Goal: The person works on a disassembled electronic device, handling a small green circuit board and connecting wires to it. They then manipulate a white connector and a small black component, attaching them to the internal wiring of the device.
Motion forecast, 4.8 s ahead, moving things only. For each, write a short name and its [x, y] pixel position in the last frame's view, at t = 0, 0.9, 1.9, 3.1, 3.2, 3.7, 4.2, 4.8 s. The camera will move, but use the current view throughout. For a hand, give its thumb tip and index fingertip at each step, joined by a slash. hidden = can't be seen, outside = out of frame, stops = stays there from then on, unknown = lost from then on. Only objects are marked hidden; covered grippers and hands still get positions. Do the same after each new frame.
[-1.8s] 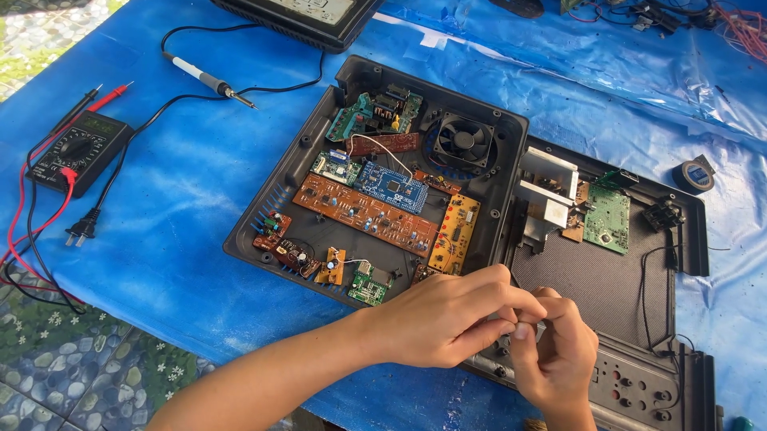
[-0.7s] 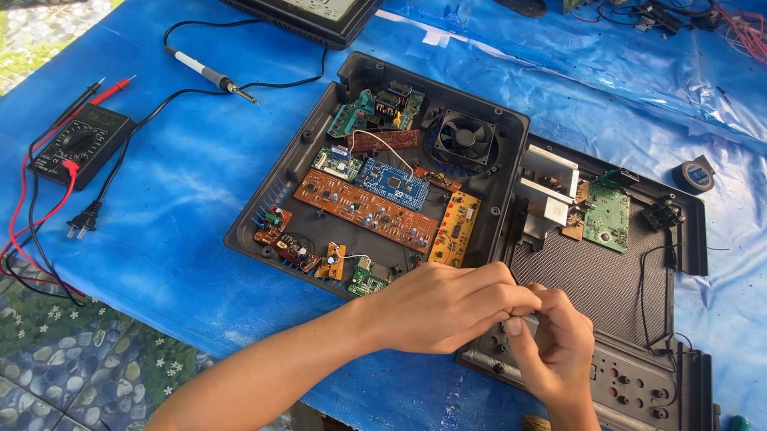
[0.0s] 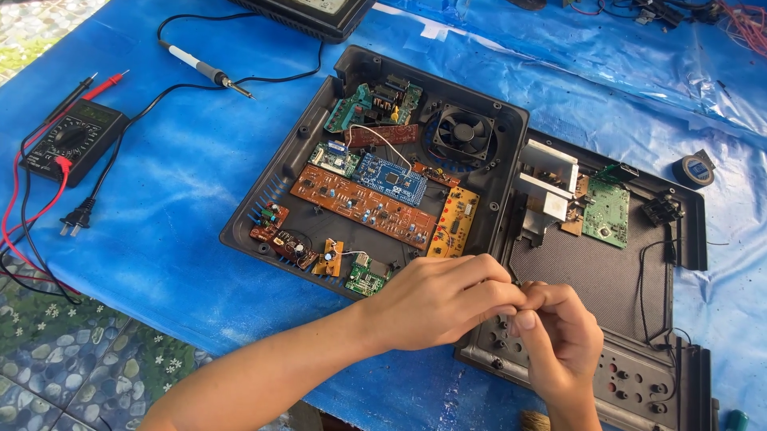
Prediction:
left hand: [510, 307]/[522, 296] [509, 304]/[504, 302] [508, 296]/[508, 302] [512, 303]/[514, 296] [508, 301]/[513, 296] [500, 294]/[505, 293] stops
right hand: [525, 311]/[522, 315] [522, 309]/[520, 313] [518, 303]/[512, 301] [522, 304]/[520, 306] stops

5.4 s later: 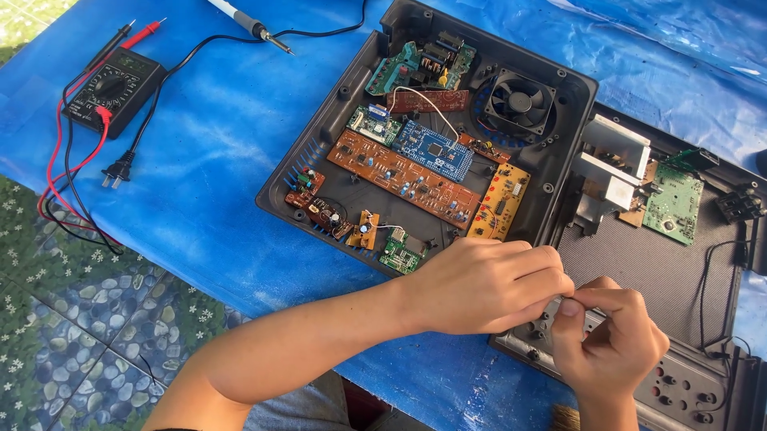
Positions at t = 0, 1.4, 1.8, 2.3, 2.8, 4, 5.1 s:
left hand: [549, 290]/[557, 288] [551, 286]/[546, 293] [557, 287]/[557, 294] [558, 290]/[556, 298] [555, 289]/[550, 295] [550, 289]/[547, 293] [553, 292]/[547, 302]
right hand: [570, 294]/[576, 302] [565, 293]/[556, 298] [571, 300]/[563, 300] [571, 298]/[563, 301] [569, 297]/[563, 301] [568, 297]/[559, 301] [562, 298]/[554, 307]

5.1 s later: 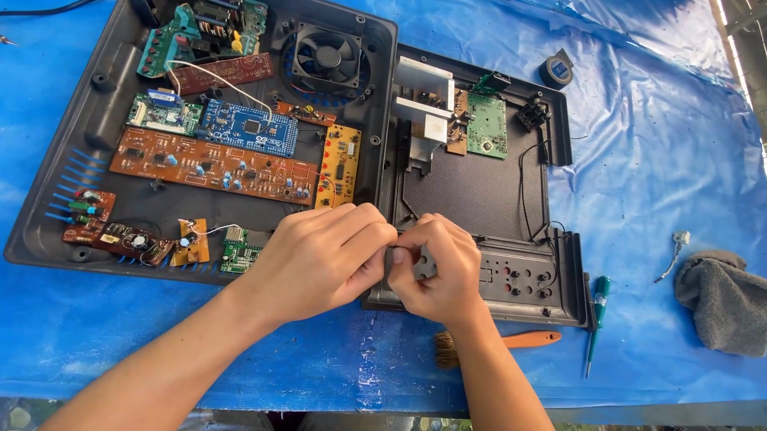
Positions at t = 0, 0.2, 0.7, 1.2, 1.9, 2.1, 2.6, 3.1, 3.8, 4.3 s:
left hand: [385, 241]/[384, 252] [389, 241]/[386, 252] [393, 242]/[385, 258] [392, 248]/[378, 269] [394, 246]/[385, 263] [393, 243]/[389, 251] [390, 248]/[380, 259] [393, 247]/[380, 260] [391, 240]/[378, 257] [388, 241]/[387, 250]

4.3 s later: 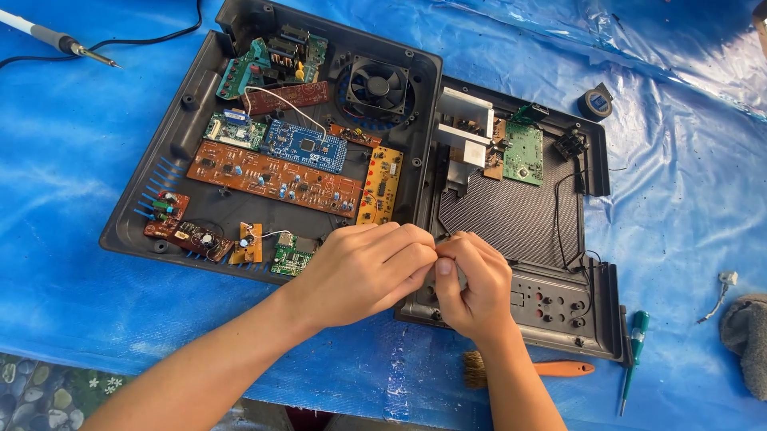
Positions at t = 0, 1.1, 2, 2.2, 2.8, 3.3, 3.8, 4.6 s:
left hand: [429, 256]/[427, 265] [423, 250]/[443, 254] [425, 268]/[414, 272] [431, 261]/[416, 269] [432, 256]/[451, 253] [438, 260]/[442, 264] [434, 260]/[432, 267] [428, 254]/[450, 257]

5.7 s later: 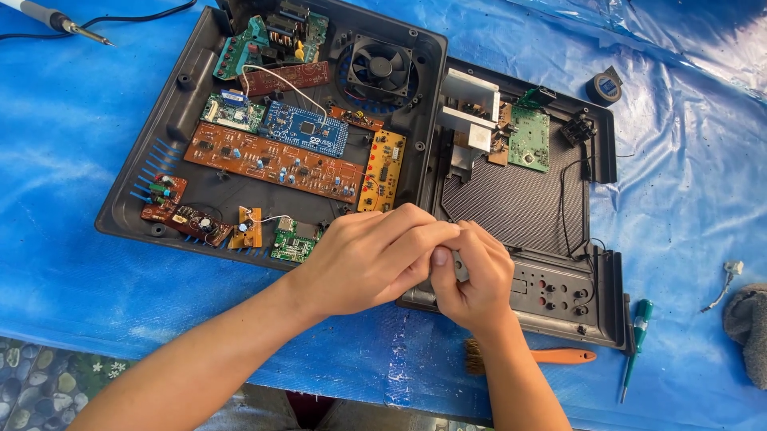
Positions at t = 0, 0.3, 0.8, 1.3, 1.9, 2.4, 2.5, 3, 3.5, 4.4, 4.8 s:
left hand: [430, 243]/[457, 235] [427, 242]/[453, 231] [419, 243]/[449, 234] [418, 244]/[447, 233] [432, 235]/[435, 241] [432, 236]/[434, 245] [435, 238]/[435, 246] [435, 236]/[432, 242] [434, 237]/[431, 244] [424, 235]/[429, 246] [419, 233]/[425, 247]
right hand: [444, 244]/[431, 257] [442, 244]/[430, 256] [441, 241]/[428, 253] [437, 239]/[426, 250] [448, 236]/[436, 241] [449, 237]/[437, 238] [447, 237]/[437, 241] [447, 236]/[439, 237] [446, 238]/[437, 242] [443, 239]/[433, 244] [441, 240]/[432, 247]

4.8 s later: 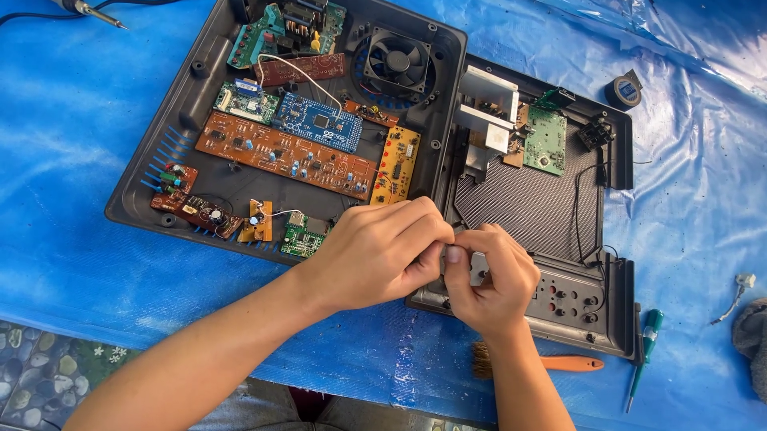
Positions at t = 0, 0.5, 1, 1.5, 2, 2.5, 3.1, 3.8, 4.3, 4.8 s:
left hand: [436, 235]/[442, 249] [439, 238]/[441, 247] [442, 241]/[437, 248] [439, 238]/[441, 248] [449, 233]/[446, 246] [448, 236]/[439, 247] [448, 233]/[440, 242] [447, 231]/[461, 234] [442, 228]/[454, 232] [446, 229]/[454, 236]
right hand: [457, 243]/[447, 249] [460, 244]/[448, 252] [452, 244]/[446, 258] [455, 242]/[447, 259] [459, 242]/[452, 258] [463, 242]/[453, 242] [457, 237]/[453, 238] [470, 235]/[469, 236] [466, 235]/[468, 233] [467, 240]/[471, 239]

